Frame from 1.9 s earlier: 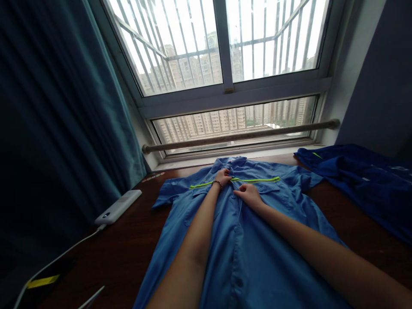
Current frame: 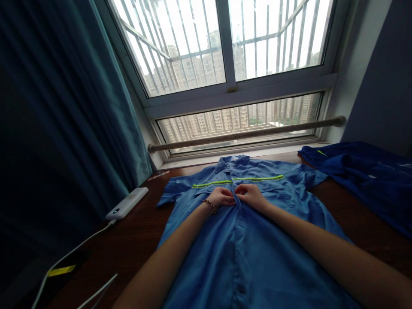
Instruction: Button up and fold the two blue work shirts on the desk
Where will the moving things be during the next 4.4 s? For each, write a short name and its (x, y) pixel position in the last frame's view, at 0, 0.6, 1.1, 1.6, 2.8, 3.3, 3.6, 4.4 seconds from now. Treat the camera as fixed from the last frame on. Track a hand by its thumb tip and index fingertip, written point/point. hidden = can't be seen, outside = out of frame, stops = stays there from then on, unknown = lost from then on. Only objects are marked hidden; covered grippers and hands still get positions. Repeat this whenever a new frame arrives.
left hand: (237, 200)/(234, 197) (237, 190)/(234, 192) (234, 193)/(231, 192) (232, 194)/(229, 189) (236, 192)/(231, 189) (237, 198)/(237, 200) (236, 198)/(237, 202) (234, 176)/(237, 185)
right hand: (236, 195)/(235, 194) (236, 194)/(237, 194) (235, 194)/(237, 195) (233, 194)/(237, 196) (237, 189)/(240, 198) (228, 197)/(238, 204) (236, 217)/(236, 216) (241, 195)/(248, 195)

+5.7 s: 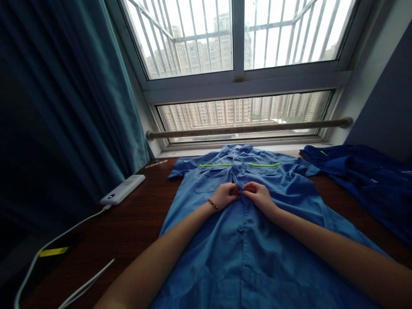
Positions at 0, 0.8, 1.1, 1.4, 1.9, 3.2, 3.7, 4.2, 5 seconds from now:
light blue work shirt with neon stripe: (242, 205) (242, 204) (243, 204) (243, 205) (243, 205) (243, 205) (244, 205) (243, 206) (242, 192)
left hand: (239, 198)/(238, 195) (241, 194)/(238, 192) (242, 188)/(240, 192) (244, 192)/(238, 193) (243, 190)/(238, 190) (242, 194)/(241, 190) (242, 195)/(239, 189) (245, 247)/(237, 239) (245, 202)/(243, 200)
right hand: (241, 192)/(243, 190) (244, 187)/(242, 188) (244, 190)/(242, 190) (243, 195)/(241, 193) (243, 194)/(242, 191) (242, 189)/(247, 195) (240, 216)/(246, 213) (246, 261)/(244, 224) (250, 203)/(254, 202)

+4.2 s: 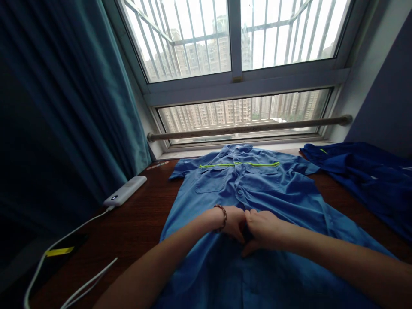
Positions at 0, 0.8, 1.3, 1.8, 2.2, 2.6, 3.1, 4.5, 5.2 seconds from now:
light blue work shirt with neon stripe: (242, 205) (241, 192) stops
left hand: (244, 245)/(237, 237) (244, 201)/(243, 199) (247, 199)/(246, 197) (243, 200)/(247, 200) (247, 196)/(249, 200) (252, 198)/(246, 198) (248, 194)/(244, 194) (249, 197)/(243, 193) (250, 200)/(254, 196)
right hand: (246, 259)/(244, 222) (249, 202)/(253, 201) (255, 192)/(253, 199) (251, 200)/(250, 199) (251, 199)/(252, 200) (251, 202)/(251, 201) (250, 199)/(251, 194) (252, 196)/(254, 193) (253, 195)/(257, 194)

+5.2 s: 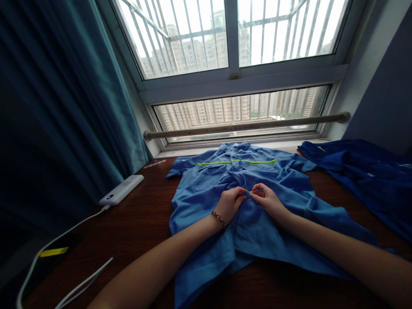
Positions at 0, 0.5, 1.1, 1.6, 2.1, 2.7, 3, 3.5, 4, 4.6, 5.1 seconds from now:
left hand: (247, 198)/(251, 194) (247, 193)/(244, 193) (248, 215)/(245, 215) (273, 247)/(264, 234) (273, 242)/(276, 236) (271, 241)/(276, 237) (266, 240)/(264, 240) (247, 198)/(248, 195) (255, 203)/(248, 196) (250, 200)/(249, 201) (249, 200)/(249, 197)
right hand: (249, 193)/(253, 192) (242, 240)/(242, 226) (267, 236)/(263, 228) (255, 194)/(255, 195) (254, 191)/(252, 195) (257, 216)/(251, 211) (257, 216)/(253, 212) (251, 195)/(251, 192) (250, 196)/(250, 193) (252, 195)/(249, 192) (253, 187)/(253, 195)

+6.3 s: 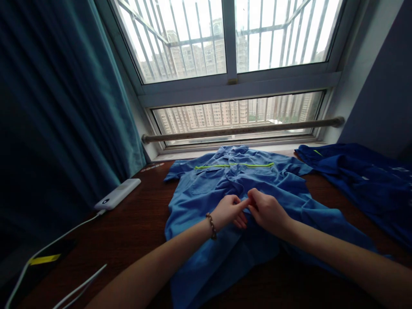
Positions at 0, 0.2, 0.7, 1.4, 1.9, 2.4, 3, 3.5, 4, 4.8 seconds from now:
light blue work shirt with neon stripe: (237, 194) (237, 194) (237, 193) (237, 193) (237, 197) (239, 203) (234, 222) (236, 227) (237, 229) (235, 213)
left hand: (252, 198)/(245, 207) (252, 198)/(247, 209) (249, 195)/(247, 205) (252, 212)/(249, 210) (250, 217)/(245, 216) (188, 284)/(201, 264) outside/(122, 272) unknown
right hand: (252, 204)/(249, 202) (251, 205)/(250, 198) (248, 199)/(255, 191) (246, 199)/(249, 198) (244, 215)/(245, 206) (330, 264)/(314, 245) (401, 262)/(371, 236) unknown

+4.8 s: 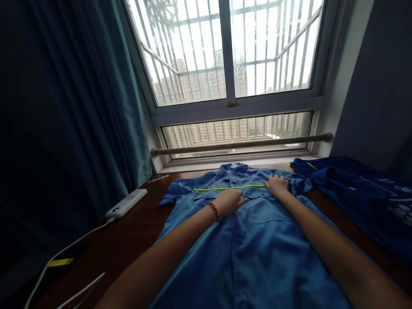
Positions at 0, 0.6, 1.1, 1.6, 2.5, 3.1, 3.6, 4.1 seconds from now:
left hand: (251, 203)/(244, 201) (234, 186)/(231, 181) (233, 187)/(231, 182) (233, 187)/(231, 182) (233, 187)/(231, 183) (223, 180)/(221, 177) unknown
right hand: (264, 180)/(271, 180) (299, 178)/(314, 177) (317, 164)/(324, 162) (284, 158)/(287, 147) (282, 192)/(273, 188) (257, 188)/(258, 181) stops

